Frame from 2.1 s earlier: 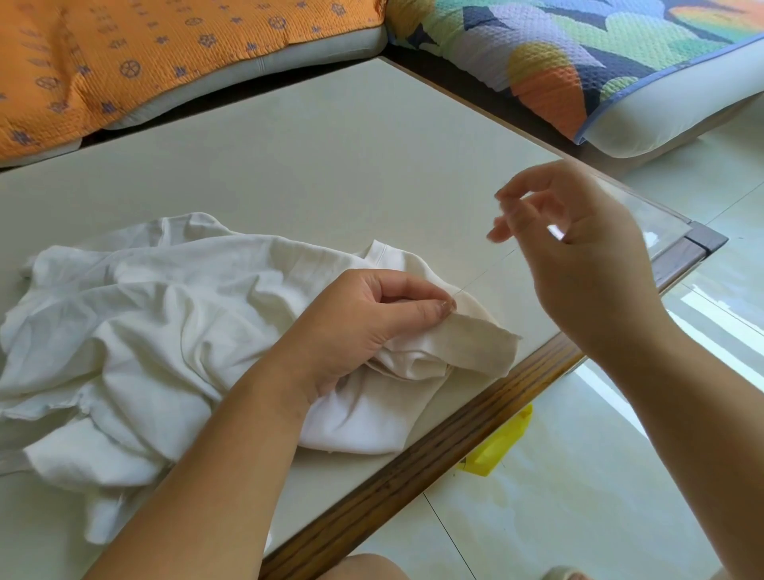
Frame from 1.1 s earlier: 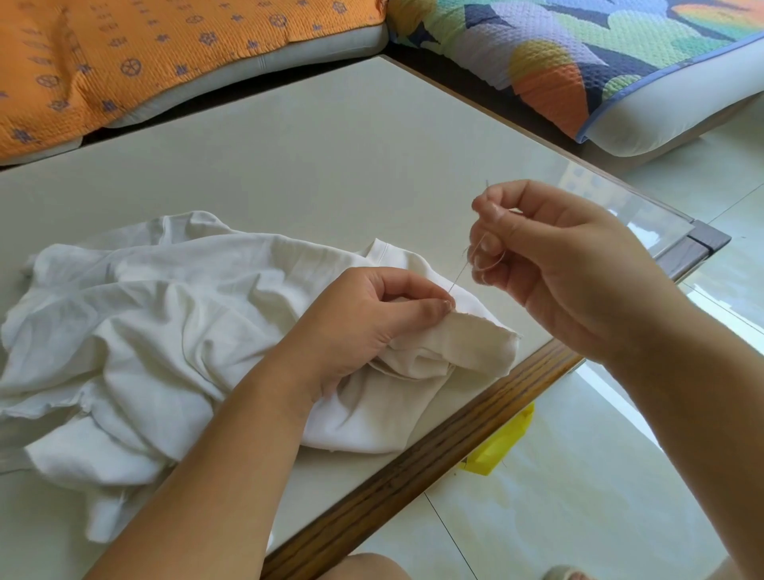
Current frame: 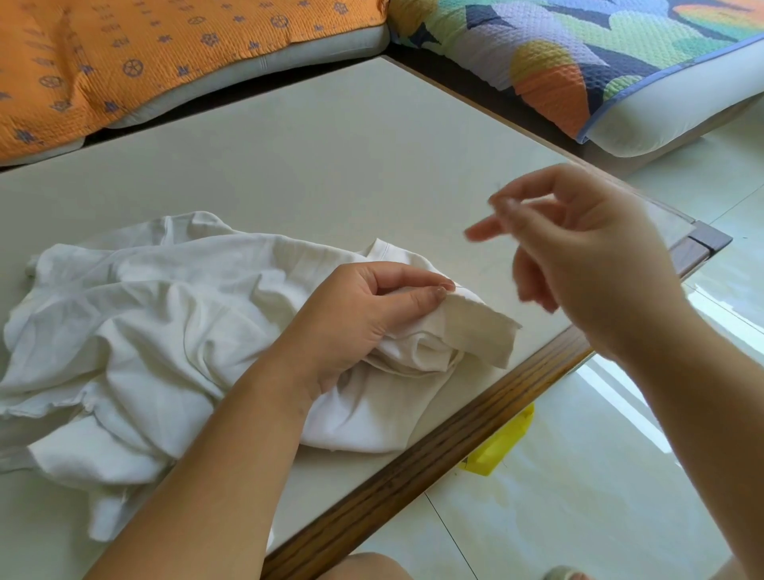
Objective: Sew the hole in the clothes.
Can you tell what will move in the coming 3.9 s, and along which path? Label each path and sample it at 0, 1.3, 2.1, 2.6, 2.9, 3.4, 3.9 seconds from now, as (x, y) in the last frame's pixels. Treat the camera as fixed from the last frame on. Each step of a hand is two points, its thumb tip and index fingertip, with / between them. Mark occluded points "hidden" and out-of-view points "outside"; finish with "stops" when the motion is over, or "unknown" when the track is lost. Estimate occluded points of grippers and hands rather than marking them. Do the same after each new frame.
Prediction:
sewing needle with white thread: (493, 199) (439, 286) (435, 291) (443, 284) (440, 270) (474, 257) (542, 187)
left hand: (440, 294)/(452, 288) (422, 285)/(432, 287) (422, 285)/(429, 287) (435, 296)/(431, 279) (439, 302)/(449, 287) (449, 302)/(459, 296) (450, 310)/(466, 306)
right hand: (496, 207)/(490, 215) (451, 287)/(449, 303) (454, 293)/(445, 309) (456, 274)/(452, 288) (445, 276)/(450, 279) (488, 232)/(483, 243) (550, 186)/(541, 190)

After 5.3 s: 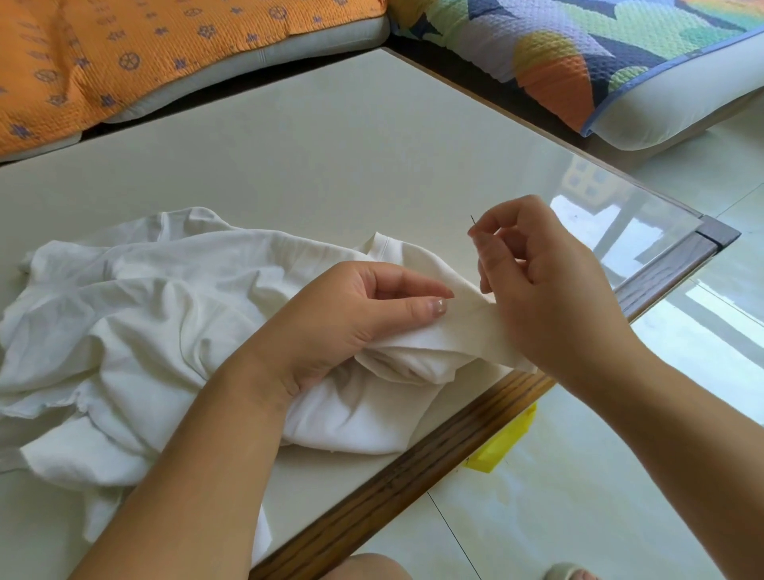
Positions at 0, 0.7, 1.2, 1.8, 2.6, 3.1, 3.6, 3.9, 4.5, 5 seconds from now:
sewing needle with white thread: (474, 224) (449, 292) (451, 291) (452, 291) (453, 286) (454, 291) (452, 266) (541, 195) (589, 190) (569, 183)
left hand: (443, 307)/(455, 299) (435, 297)/(446, 300) (438, 296)/(447, 297) (437, 295)/(449, 296) (444, 293)/(456, 298) (447, 295)/(453, 303) (448, 286)/(459, 294) (442, 279)/(457, 285) (444, 291)/(456, 297) (441, 293)/(452, 304)
right hand: (476, 232)/(473, 235) (470, 290)/(455, 301) (467, 297)/(452, 301) (467, 297)/(451, 299) (463, 302)/(463, 296) (461, 291)/(447, 286) (453, 258)/(461, 268) (520, 203)/(518, 205) (591, 188)/(589, 180) (584, 178)/(573, 176)

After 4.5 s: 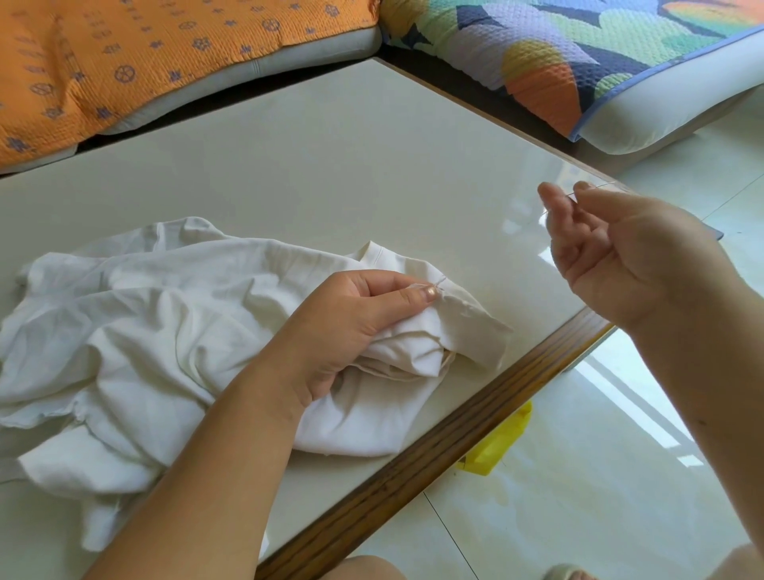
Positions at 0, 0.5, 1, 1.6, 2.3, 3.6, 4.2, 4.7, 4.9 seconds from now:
white garment: (203, 347) (200, 347) (195, 350) (194, 358) (200, 347) (230, 333) (221, 334) (218, 337) (216, 340)
sewing needle with white thread: (572, 195) (552, 189) (579, 175) (623, 148) (489, 254) (454, 306) (454, 287) (452, 280) (445, 279)
left hand: (433, 295)/(445, 301) (430, 298)/(441, 308) (430, 298)/(440, 305) (442, 305)/(454, 308) (435, 298)/(441, 300) (444, 315)/(451, 307) (453, 311)/(463, 286) (450, 314)/(464, 302) (454, 317)/(465, 306)
right hand: (573, 193)/(571, 185) (566, 184)/(556, 182) (587, 181)/(577, 185) (605, 176)/(596, 181) (496, 268)/(492, 278) (462, 315)/(456, 331) (462, 307)/(462, 318) (455, 286)/(444, 300) (443, 289)/(446, 302)

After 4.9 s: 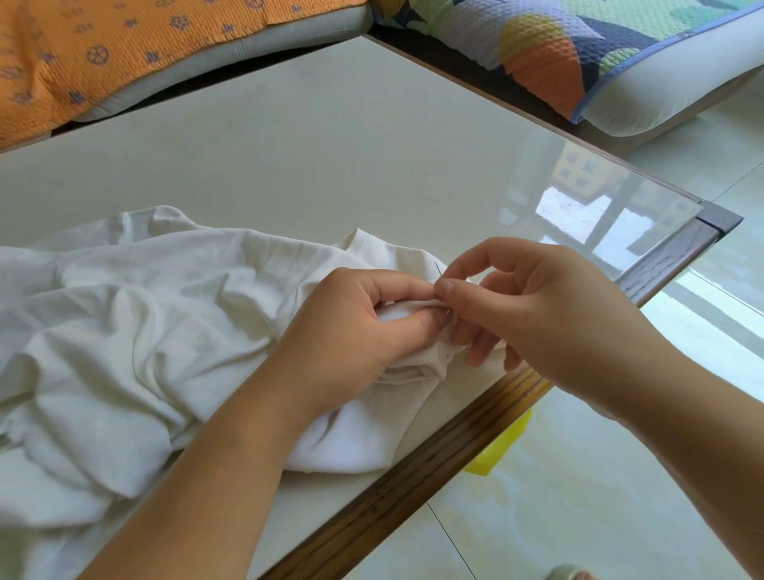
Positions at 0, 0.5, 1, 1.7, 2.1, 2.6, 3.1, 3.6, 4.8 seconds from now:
white garment: (173, 347) (166, 352) (162, 352) (159, 351) (157, 351) stops
sewing needle with white thread: (439, 271) (526, 186) (578, 149) (543, 178) (439, 257) (460, 242) (467, 237) (484, 224) (466, 236)
left hand: (450, 314)/(463, 302) (441, 310)/(458, 300) (439, 327)/(459, 322) (445, 329)/(454, 315) (437, 294)/(452, 294) (424, 311)/(429, 304) (428, 318)/(424, 282) (407, 282)/(417, 303) (409, 292)/(420, 274)
right hand: (438, 283)/(441, 298) (520, 177)/(514, 182) (584, 146)/(579, 150) (538, 176)/(535, 185) (446, 266)/(449, 276) (469, 253)/(466, 257) (473, 246)/(475, 254) (490, 232)/(492, 240) (471, 242)/(469, 248)

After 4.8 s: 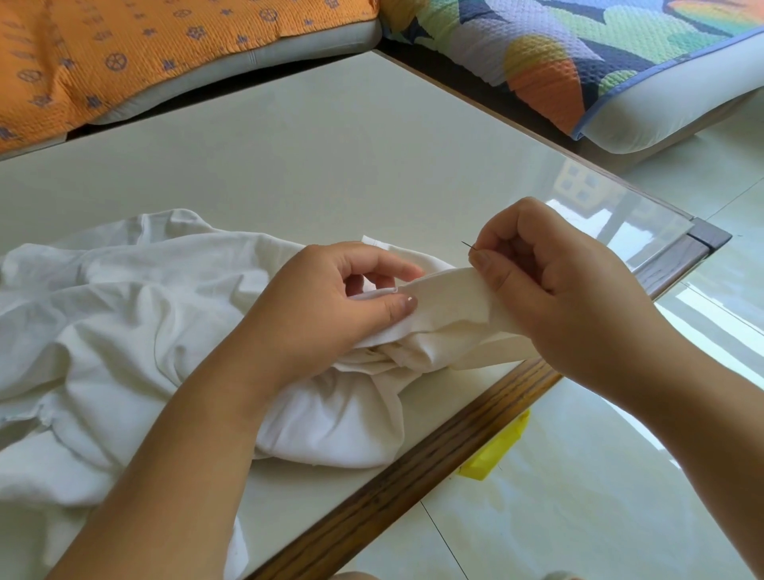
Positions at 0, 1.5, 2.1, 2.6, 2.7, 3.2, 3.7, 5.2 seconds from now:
sewing needle with white thread: (469, 245) (452, 282) (454, 284) (448, 288) (447, 288) (449, 295) (462, 268) (645, 139)
left hand: (415, 296)/(426, 279) (435, 289)/(448, 292) (435, 289)/(445, 292) (437, 293)/(444, 298) (440, 298)/(445, 302) (448, 302)/(454, 301) (443, 298)/(446, 305) (419, 293)/(423, 305)
right hand: (474, 251)/(472, 257) (484, 277)/(456, 293) (481, 283)/(455, 291) (467, 288)/(445, 294) (462, 290)/(447, 298) (460, 299)/(435, 298) (487, 237)/(482, 246) (640, 149)/(639, 140)

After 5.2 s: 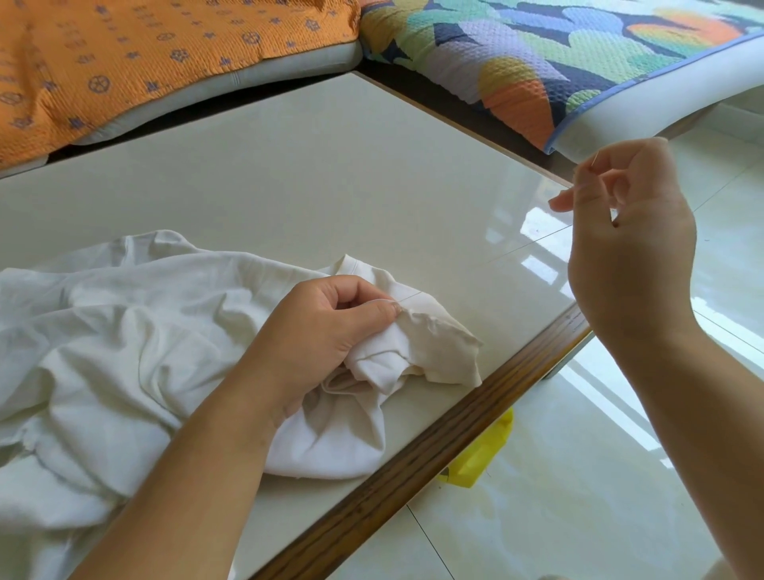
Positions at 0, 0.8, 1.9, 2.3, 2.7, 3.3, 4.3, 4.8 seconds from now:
sewing needle with white thread: (593, 161) (428, 273) (425, 311) (420, 310) (420, 303) (430, 323) (423, 303) (421, 284)
left hand: (396, 307)/(400, 318) (406, 301)/(407, 313) (402, 301)/(411, 302) (402, 301)/(409, 300) (407, 306)/(414, 306) (396, 295)/(406, 301) (418, 307)/(421, 310) (421, 318)/(433, 305)
right hand: (590, 170)/(588, 163) (431, 283)/(427, 293) (433, 308)/(433, 328) (430, 307)/(431, 327) (427, 300)/(431, 323) (443, 318)/(438, 333) (427, 299)/(430, 318) (418, 300)/(411, 306)

